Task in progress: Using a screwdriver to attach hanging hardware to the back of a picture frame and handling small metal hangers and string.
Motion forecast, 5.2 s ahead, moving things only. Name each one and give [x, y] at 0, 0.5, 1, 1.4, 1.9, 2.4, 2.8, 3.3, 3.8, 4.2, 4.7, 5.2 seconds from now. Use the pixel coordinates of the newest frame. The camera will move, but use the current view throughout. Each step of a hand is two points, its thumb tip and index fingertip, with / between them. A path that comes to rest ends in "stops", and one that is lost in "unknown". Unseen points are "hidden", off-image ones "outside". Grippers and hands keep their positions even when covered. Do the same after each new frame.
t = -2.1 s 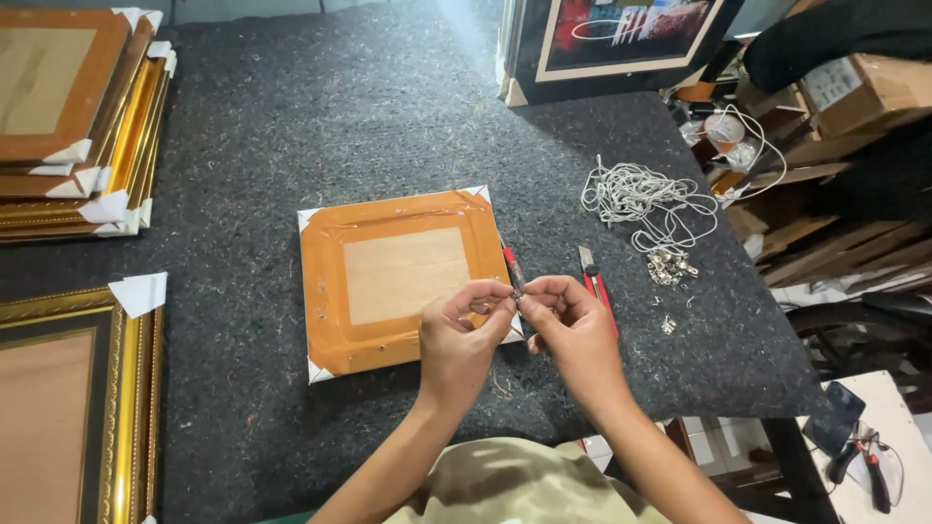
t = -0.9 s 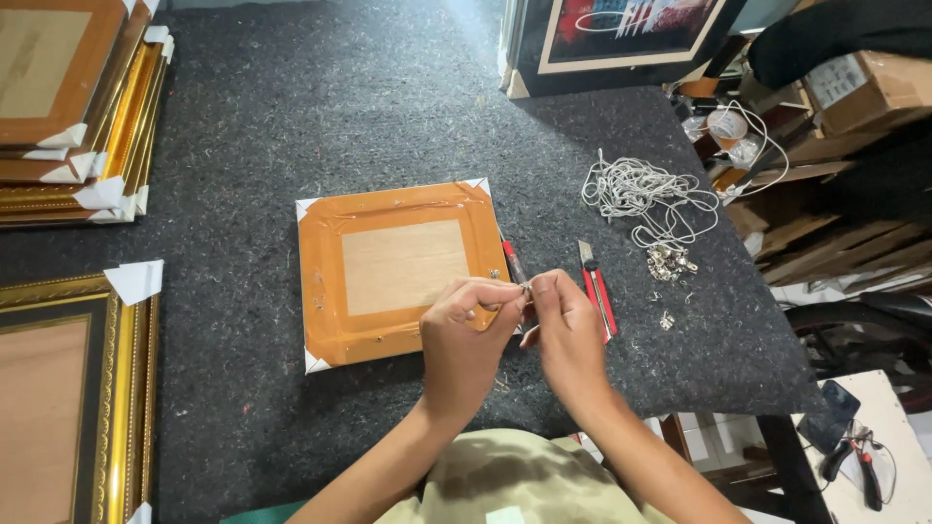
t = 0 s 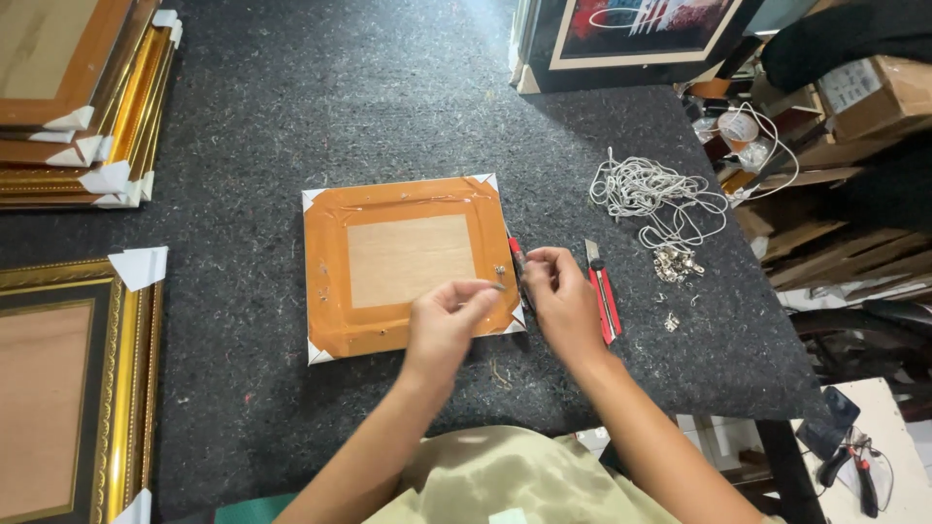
small picture frame with orange taped back: [411, 262] [411, 262] [461, 254] stops
screwdriver with clear and red handle: [517, 256] [543, 280] [512, 317] [446, 332] [406, 333] [406, 330] [404, 334] [404, 338] [403, 339] [418, 329] [368, 295] [358, 291]
small metal hanger with screw: [498, 287] [295, 311] [336, 300] [370, 291] [382, 297] [382, 296] [382, 297] [384, 297] [385, 297] [386, 302] [384, 296] [389, 302]
left hand: [495, 294]/[493, 284] [295, 316]/[281, 304] [390, 336]/[385, 320] [368, 296]/[368, 287] [379, 297]/[383, 293] [378, 297]/[382, 294] [379, 298]/[381, 295] [380, 299]/[382, 296] [386, 301]/[384, 294] [387, 306]/[386, 298] [381, 297]/[385, 289] [386, 304]/[390, 293]
right hand: [530, 267]/[530, 261] [547, 308]/[547, 286] [516, 347]/[506, 316] [464, 344]/[449, 318] [437, 354]/[419, 324] [439, 352]/[420, 318] [441, 355]/[421, 319] [439, 357]/[421, 319] [432, 359]/[420, 316] [465, 361]/[445, 322] [419, 288]/[398, 274] [392, 283]/[375, 271]

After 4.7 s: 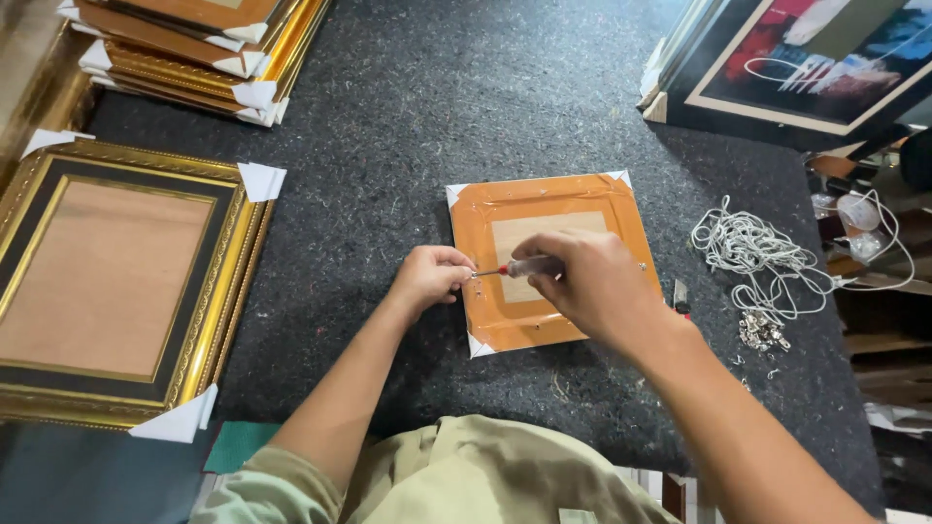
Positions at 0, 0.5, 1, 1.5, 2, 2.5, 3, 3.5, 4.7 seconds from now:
screwdriver with clear and red handle: [515, 268] [506, 261] [499, 264] [488, 262] [494, 258] [497, 267] [487, 269] stops
left hand: [469, 275]/[472, 269] [471, 283]/[476, 274] [468, 278]/[473, 269] [467, 293]/[468, 274] [476, 297]/[460, 264] [473, 301]/[453, 262] [486, 318]/[450, 298] [487, 317]/[449, 295] [479, 315]/[449, 298]
right hand: [536, 277]/[520, 257] [512, 265]/[497, 248] [512, 265]/[502, 265] [484, 260]/[499, 255] [515, 249]/[502, 246] [482, 251]/[532, 252] [492, 251]/[493, 262] [506, 279]/[505, 285] [496, 267]/[496, 281]

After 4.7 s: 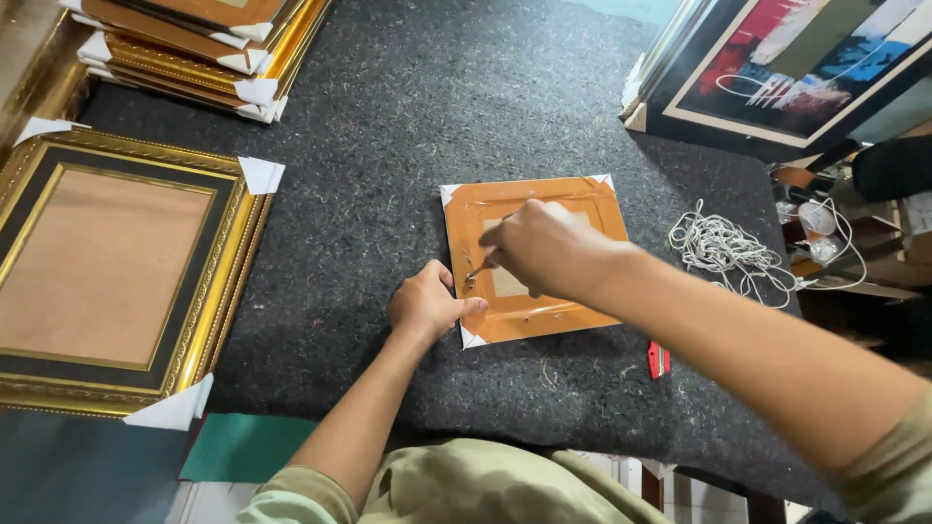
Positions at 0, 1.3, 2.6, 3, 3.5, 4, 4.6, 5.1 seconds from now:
left hand: [477, 305]/[448, 288] [471, 291]/[453, 286] [468, 291]/[453, 288] [468, 294]/[461, 275] [467, 283]/[470, 272] [467, 283]/[451, 256] stops
right hand: [499, 254]/[498, 268] [508, 254]/[512, 229] [513, 254]/[505, 265] [536, 242]/[510, 246] [500, 252]/[492, 238] [497, 253]/[513, 234] [543, 238]/[501, 237] [526, 242]/[500, 242]

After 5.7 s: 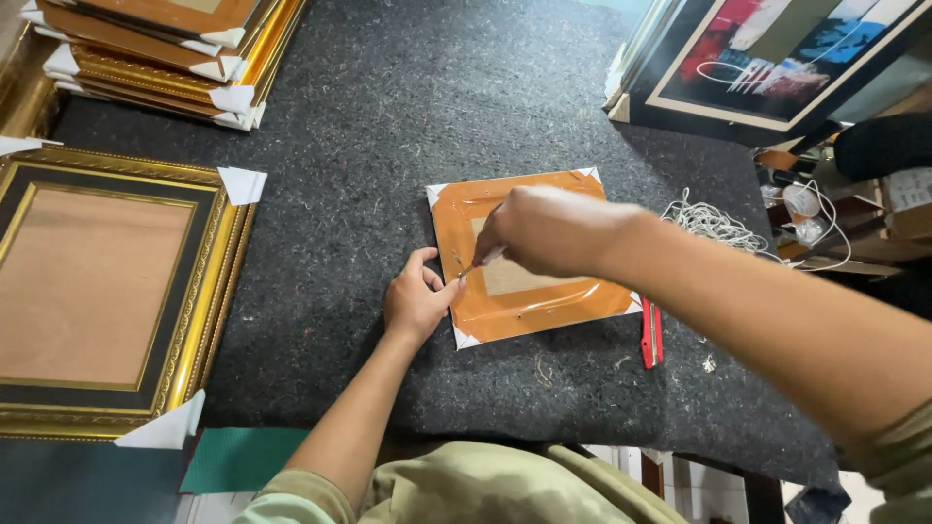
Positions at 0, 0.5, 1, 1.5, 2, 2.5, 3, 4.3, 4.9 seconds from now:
left hand: [458, 285]/[434, 256] [460, 282]/[434, 255] [460, 284]/[436, 256] [457, 283]/[434, 257] [456, 284]/[433, 255] [453, 283]/[431, 255] [452, 285]/[432, 255] [456, 286]/[433, 259] [476, 301]/[441, 283]
right hand: [512, 251]/[489, 262] [486, 244]/[491, 247] [489, 249]/[497, 261] [492, 254]/[492, 266] [520, 242]/[501, 257] [483, 242]/[478, 245] [480, 251]/[497, 233] [463, 248]/[487, 257] [525, 248]/[485, 260]

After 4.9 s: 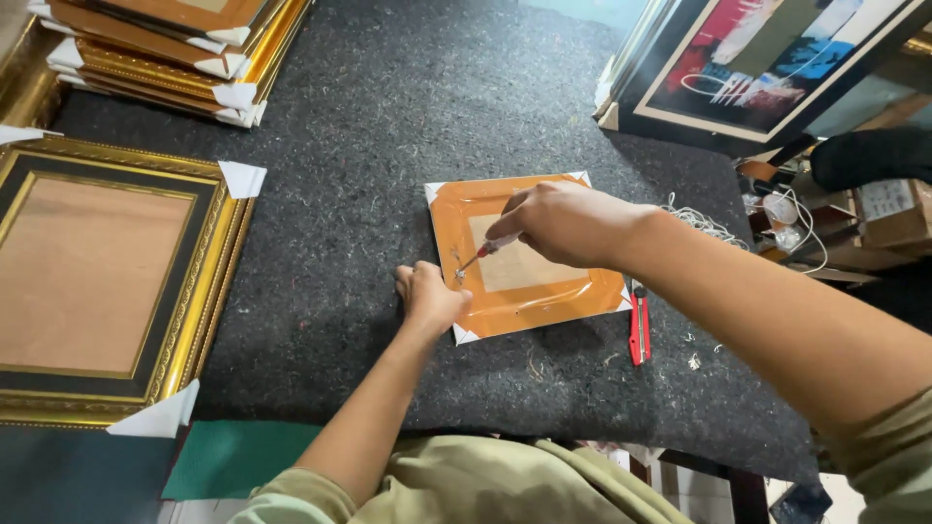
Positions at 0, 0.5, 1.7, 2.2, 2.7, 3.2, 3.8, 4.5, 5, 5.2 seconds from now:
left hand: [472, 296]/[438, 278] [469, 278]/[463, 256] [464, 279]/[460, 260] stops
right hand: [522, 239]/[483, 250] [513, 232]/[491, 251] [527, 238]/[502, 245] [520, 231]/[495, 246] [528, 242]/[479, 215] [515, 248]/[476, 200] [533, 238]/[509, 216] [530, 230]/[526, 219] [506, 242]/[540, 236] [513, 241]/[499, 242]

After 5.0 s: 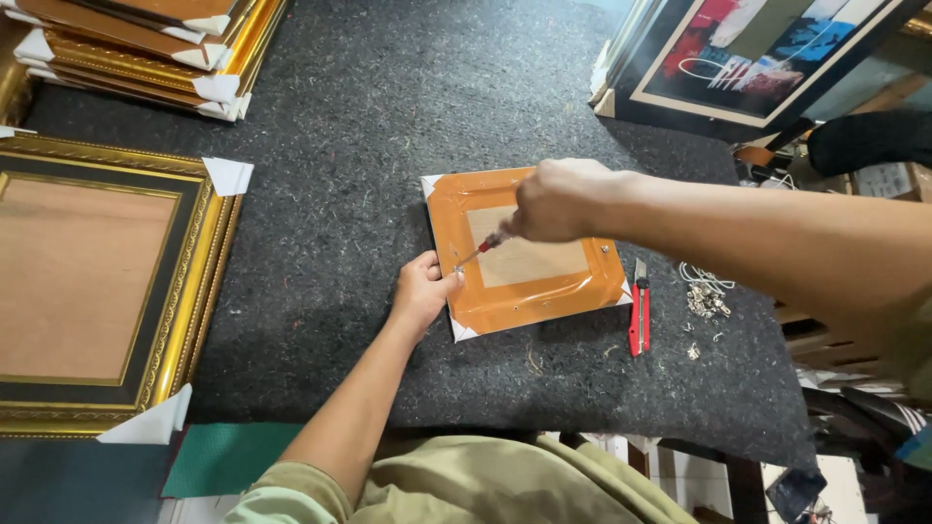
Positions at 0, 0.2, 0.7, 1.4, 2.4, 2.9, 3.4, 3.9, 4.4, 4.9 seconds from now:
screwdriver with clear and red handle: [491, 243] [479, 250] [484, 244] [486, 232] [479, 218] [484, 214] [484, 218] [471, 218] [486, 215] [485, 218]
left hand: [464, 278]/[460, 259] [464, 279]/[459, 259] [464, 276]/[458, 256] [467, 254]/[462, 227] [468, 250]/[458, 221] [470, 249]/[465, 219] [469, 245]/[460, 214] [467, 248]/[463, 227] stops
right hand: [503, 238]/[537, 229] [510, 236]/[495, 237] [512, 243]/[474, 227] [514, 216]/[502, 226] [499, 211]/[486, 219] [510, 197]/[495, 213] [482, 204]/[485, 214] [484, 212]/[470, 223] [489, 203]/[483, 190] [504, 205]/[504, 217]

